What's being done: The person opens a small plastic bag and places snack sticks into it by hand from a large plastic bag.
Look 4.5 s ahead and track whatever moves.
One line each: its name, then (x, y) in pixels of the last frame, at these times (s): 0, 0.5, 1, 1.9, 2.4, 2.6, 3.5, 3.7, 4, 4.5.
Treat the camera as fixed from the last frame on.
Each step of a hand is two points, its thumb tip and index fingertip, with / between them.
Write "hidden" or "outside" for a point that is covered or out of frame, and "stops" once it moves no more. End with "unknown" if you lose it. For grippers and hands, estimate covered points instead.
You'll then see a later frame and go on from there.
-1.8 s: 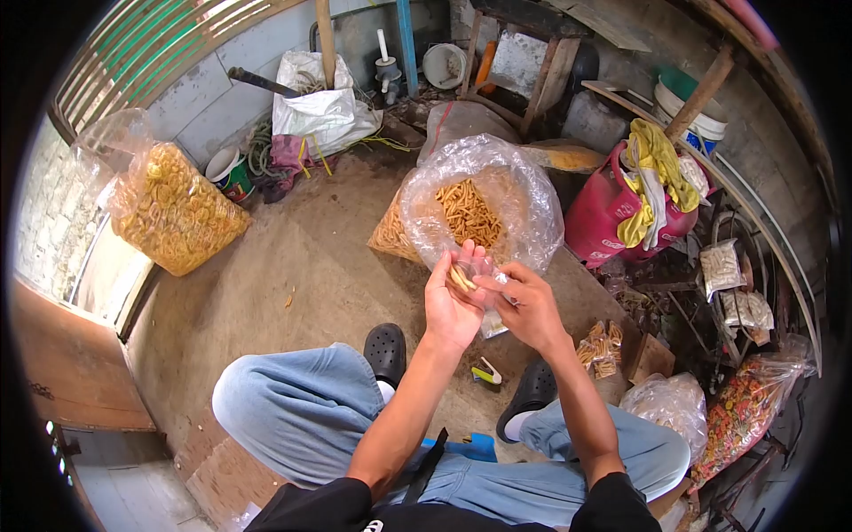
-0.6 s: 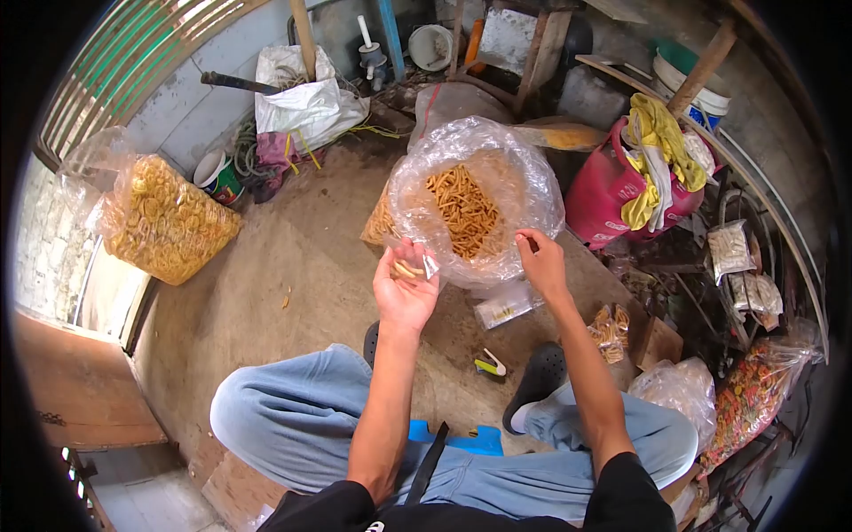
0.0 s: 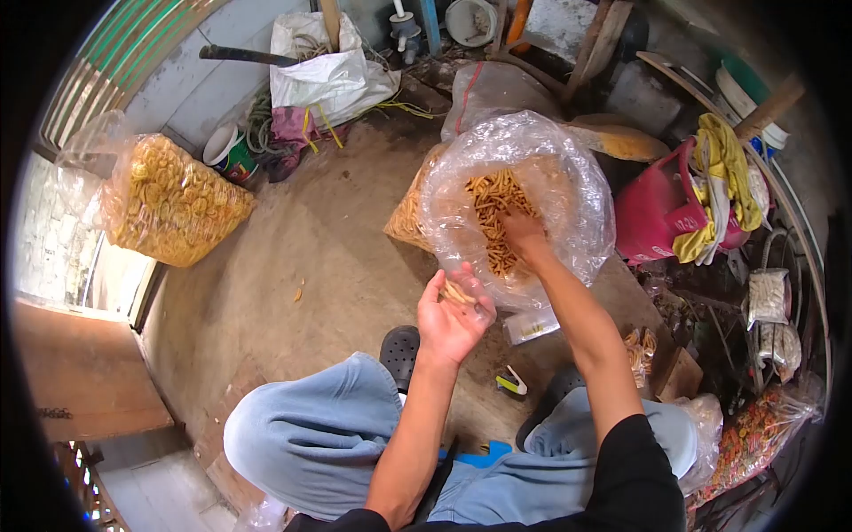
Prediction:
right hand: (510, 225)/(507, 219) (507, 222)/(500, 215) (507, 200)/(508, 200) (508, 237)/(504, 231) (493, 235)/(496, 225) (491, 234)/(491, 224) (495, 239)/(497, 235) (497, 235)/(499, 231) (500, 231)/(507, 222) (538, 239)/(536, 232)

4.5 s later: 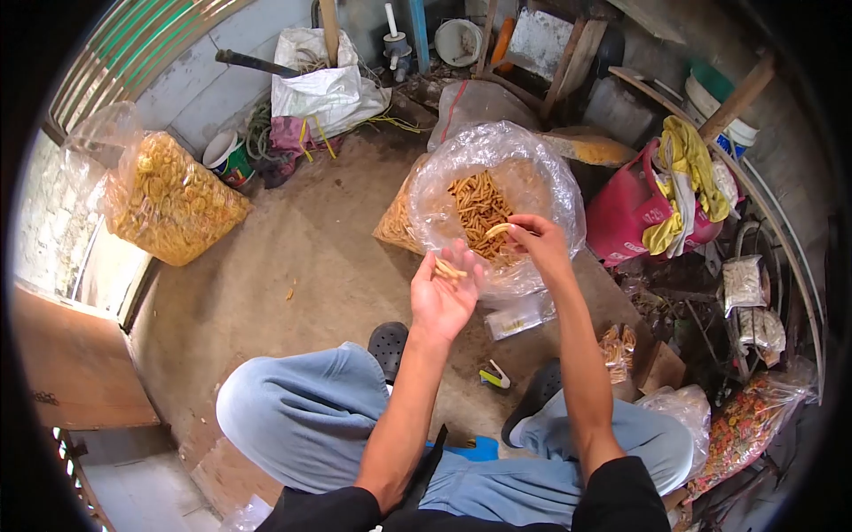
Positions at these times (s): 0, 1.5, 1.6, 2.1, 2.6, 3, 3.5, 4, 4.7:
small clear plastic bag: (454, 270) (475, 278) (473, 277) (475, 275) (476, 279) (482, 284) (462, 299) (454, 296) (475, 295)
left hand: (431, 253)/(444, 250) (448, 265)/(487, 253) (444, 265)/(482, 250) (447, 263)/(478, 252) (454, 265)/(480, 252) (454, 266)/(475, 265) (444, 270)/(471, 278) (433, 263)/(443, 275) (462, 276)/(472, 277)
right hand: (512, 226)/(510, 221) (495, 287)/(495, 275) (492, 290)/(491, 278) (503, 286)/(501, 272) (501, 290)/(500, 277) (492, 308)/(489, 297) (467, 331)/(467, 324) (488, 298)/(483, 298) (486, 223)/(483, 220)

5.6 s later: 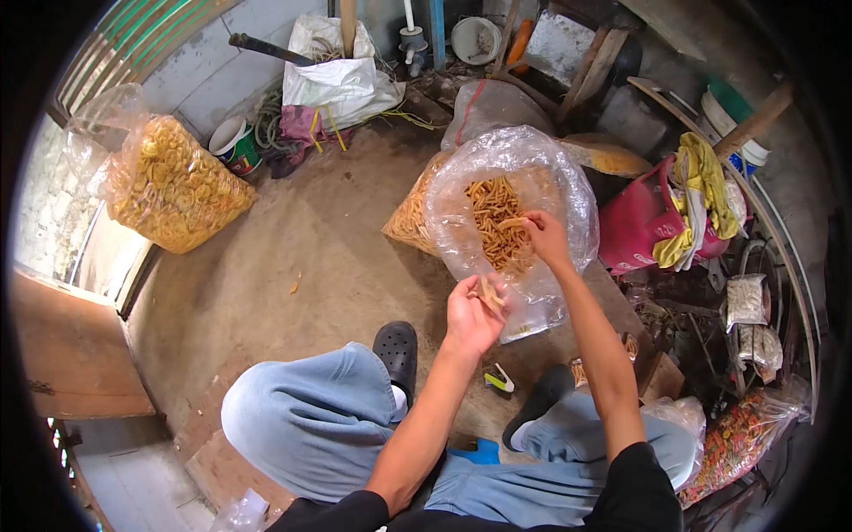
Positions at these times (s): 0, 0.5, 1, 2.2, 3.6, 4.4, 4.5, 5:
small clear plastic bag: (493, 297) (490, 281) (508, 283) (504, 278) (459, 280) (467, 278) stops
yellow snack sticks: (513, 223) (571, 275) (533, 281) hidden hidden hidden hidden hidden
left hand: (474, 276)/(489, 277) (471, 273)/(483, 263) (479, 277)/(490, 263) (478, 274)/(493, 266) (444, 267)/(456, 259) (455, 268)/(466, 262) stops
right hand: (525, 222)/(526, 213) (608, 278)/(607, 270) (566, 299)/(565, 287) (520, 307)/(527, 278) (531, 259)/(531, 254) (491, 232)/(493, 224) (490, 228)/(493, 223) (484, 224)/(487, 217)

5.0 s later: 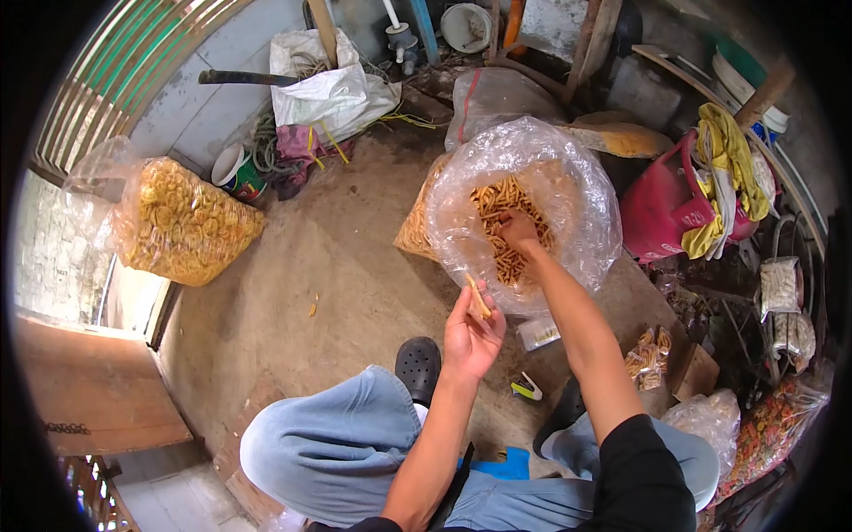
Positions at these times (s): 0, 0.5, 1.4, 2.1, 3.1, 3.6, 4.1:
small clear plastic bag: (481, 299) (483, 297) (477, 304) (486, 310) (503, 310) (500, 310) (509, 307)
yellow snack stick: hidden (518, 234) (537, 341) (506, 299) hidden hidden hidden
left hand: (465, 290)/(479, 283) (465, 289)/(477, 279) (452, 298)/(468, 282) (465, 304)/(486, 286) (481, 308)/(504, 291) (479, 308)/(506, 287) (486, 309)/(516, 292)
right hand: (497, 228)/(500, 219) (515, 235)/(514, 228) (576, 332)/(573, 321) (533, 324)/(534, 315) (537, 326)/(535, 309) (528, 335)/(525, 309) (533, 327)/(531, 313)

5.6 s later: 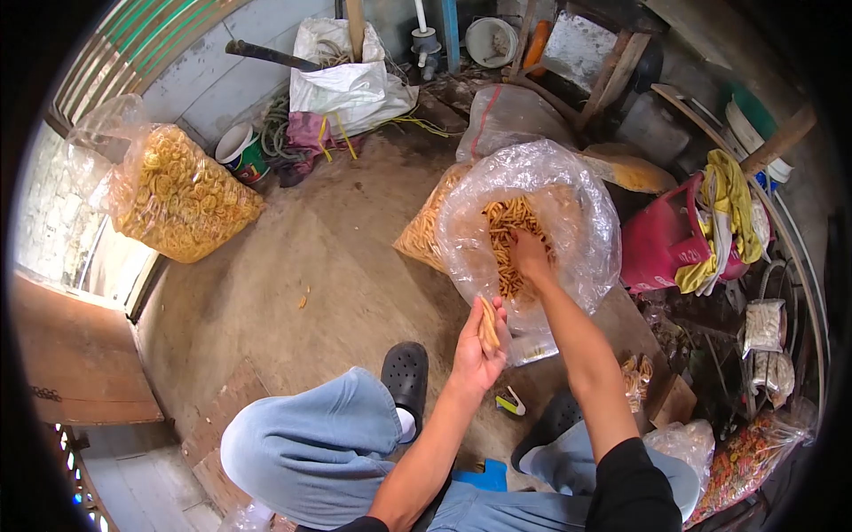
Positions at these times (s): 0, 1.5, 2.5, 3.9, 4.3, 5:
small clear plastic bag: (490, 326) (517, 324) (538, 336) (550, 341) (534, 338) (472, 325)
yellow snack sticks: hidden (575, 363) (564, 325) hidden hidden hidden
left hand: (474, 301)/(492, 303) (491, 317)/(514, 298) (522, 338)/(533, 322) (526, 334)/(540, 325) (516, 325)/(526, 321) (463, 312)/(474, 307)
right hand: (514, 238)/(511, 234) (592, 368)/(598, 346) (581, 347)/(590, 339) (589, 347)/(584, 331) (573, 350)/(567, 330) (536, 266)/(532, 259)

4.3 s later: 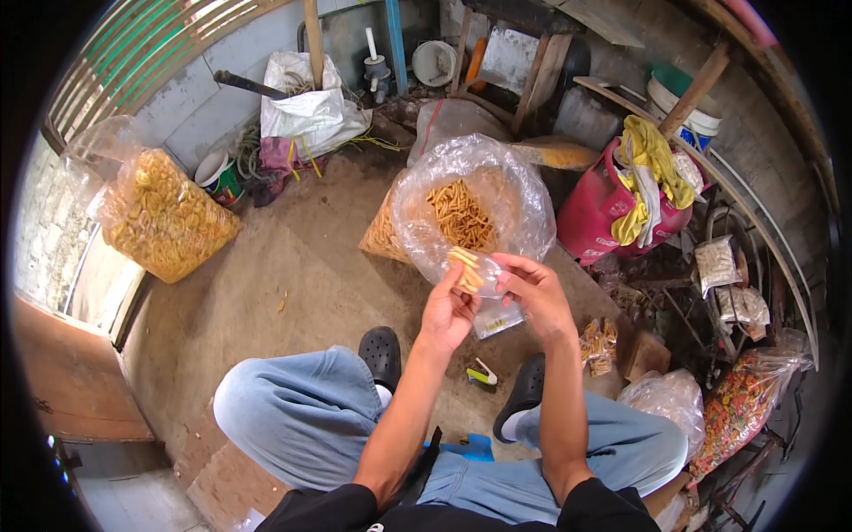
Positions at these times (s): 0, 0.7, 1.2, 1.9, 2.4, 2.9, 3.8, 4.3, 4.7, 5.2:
small clear plastic bag: (473, 271) (426, 282) (428, 272) (456, 261) (471, 259) (476, 262) (472, 260) (469, 260) (473, 263) (483, 279)
yellow snack stick: hidden hidden hidden (505, 277) (481, 252) hidden hidden hidden hidden hidden
left hand: (457, 264)/(466, 263) (417, 272)/(426, 267) (419, 264)/(429, 262) (431, 262)/(450, 256) (456, 267)/(461, 257) (469, 271)/(470, 259) (466, 269)/(455, 254) (462, 269)/(459, 256) (466, 269)/(469, 256) (462, 269)/(479, 263)
right hand: (504, 270)/(498, 260) (482, 242)/(478, 238) (474, 232)/(472, 229) (524, 273)/(526, 265) (499, 266)/(503, 261) (503, 266)/(503, 264) (510, 271)/(493, 258) (497, 274)/(498, 254) (502, 267)/(503, 253) (511, 263)/(509, 258)

